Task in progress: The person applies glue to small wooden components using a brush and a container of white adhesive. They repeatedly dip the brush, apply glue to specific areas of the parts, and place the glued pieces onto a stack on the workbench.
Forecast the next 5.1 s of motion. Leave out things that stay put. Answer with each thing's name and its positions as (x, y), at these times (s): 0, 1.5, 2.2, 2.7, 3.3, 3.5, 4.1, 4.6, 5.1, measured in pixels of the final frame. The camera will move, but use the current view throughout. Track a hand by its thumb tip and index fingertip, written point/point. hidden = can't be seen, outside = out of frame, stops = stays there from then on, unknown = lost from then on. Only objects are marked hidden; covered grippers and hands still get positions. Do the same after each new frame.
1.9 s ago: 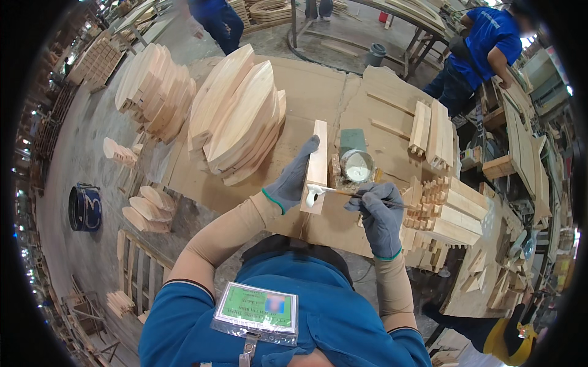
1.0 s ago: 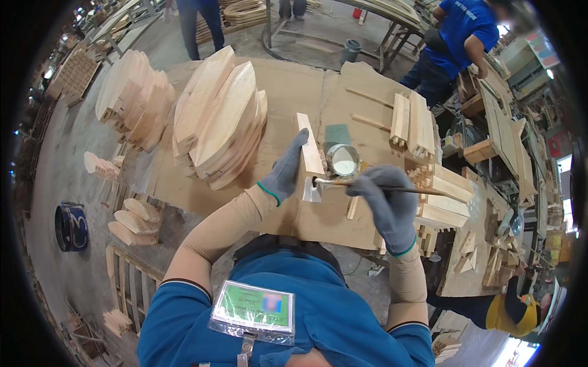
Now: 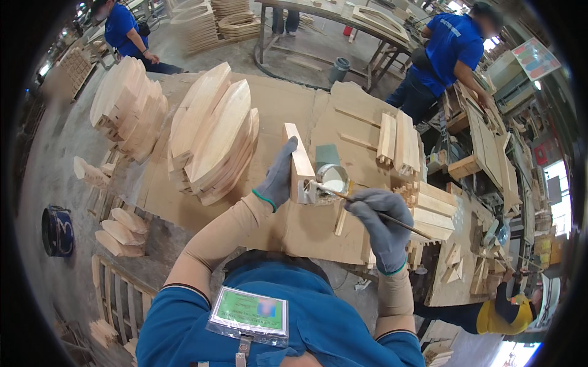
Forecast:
thin glue brush: (369, 210) (389, 142) (398, 133) (366, 197) (358, 197) (362, 199) (356, 214) (353, 206) (377, 177)
curved wooden piece with mortises: (300, 162) (378, 144) (380, 131) stops
curved wooden piece with mortises: (197, 113) (197, 113) (197, 103) (231, 138) (264, 224) (271, 226) (276, 228) (275, 230) (271, 232)
left hand: (294, 139)/(309, 147) (320, 144)/(309, 129) (210, 112)/(183, 90) (241, 144)/(228, 119) (270, 233)/(275, 215) (283, 233)/(285, 216) (288, 239)/(290, 216) (285, 244)/(287, 217) (277, 251)/(280, 218)
right hand: (355, 209)/(363, 206) (378, 140)/(383, 138) (393, 127)/(389, 120) (355, 193)/(356, 192) (361, 194)/(358, 192) (363, 197)/(361, 196) (357, 209)/(356, 210) (357, 205)/(355, 205) (358, 181)/(361, 184)

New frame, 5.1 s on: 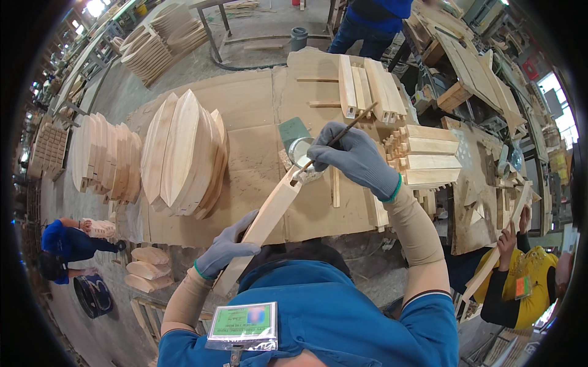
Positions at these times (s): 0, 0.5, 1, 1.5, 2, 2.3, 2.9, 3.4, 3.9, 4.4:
thin glue brush: (334, 140) (330, 149) (342, 163) (341, 190) (343, 176) (339, 158) (333, 155) (319, 190) (314, 200) (316, 206)
curved wooden piece with mortises: (261, 228) (261, 230) (263, 229) (260, 225) (253, 216) (231, 209) (242, 175) (262, 169) stops
left hand: (259, 250)/(260, 213) (261, 253)/(259, 215) (261, 251)/(261, 214) (257, 251)/(264, 213) (249, 240)/(257, 211) (229, 209)/(242, 204) (236, 155)/(257, 159) (255, 143)/(277, 148) (253, 147)/(276, 149) (250, 146)/(274, 147)
right hand: (312, 153)/(319, 154) (306, 169)/(311, 167) (337, 155)/(343, 160) (328, 190)/(336, 189) (330, 172)/(334, 171) (325, 158)/(328, 158) (345, 151)/(339, 151) (324, 178)/(325, 188) (311, 204)/(317, 198) (312, 209)/(318, 201)

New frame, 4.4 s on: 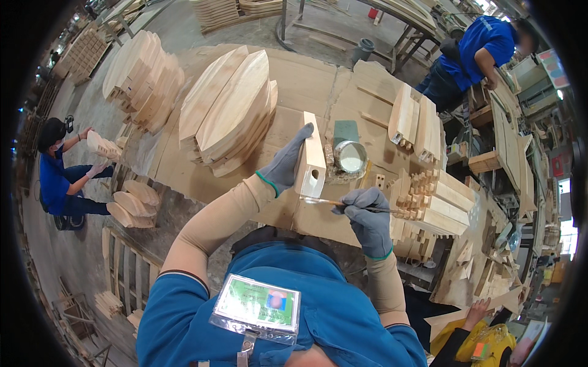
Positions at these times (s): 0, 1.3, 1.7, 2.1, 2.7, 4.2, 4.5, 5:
thin glue brush: (356, 206) (374, 188) (386, 191) (368, 187) (402, 150) (408, 173) (410, 218) (412, 218)
curved wooden piece with mortises: (311, 155) (324, 147) (318, 139) (320, 142) (322, 134) (397, 107) stops
left hand: (310, 128)/(328, 139) (316, 121)/(316, 129) (307, 109)/(318, 121) (310, 110)/(327, 122) (348, 112)/(331, 103) (234, 103)/(224, 67) (237, 112)/(224, 88) (238, 115)/(231, 100)
right hand: (352, 207)/(361, 203) (343, 188)/(350, 185) (377, 191)/(385, 194) (363, 189)/(372, 186) (394, 138)/(385, 121) (403, 155)/(410, 149) (406, 206)/(416, 197) (410, 201)/(423, 190)

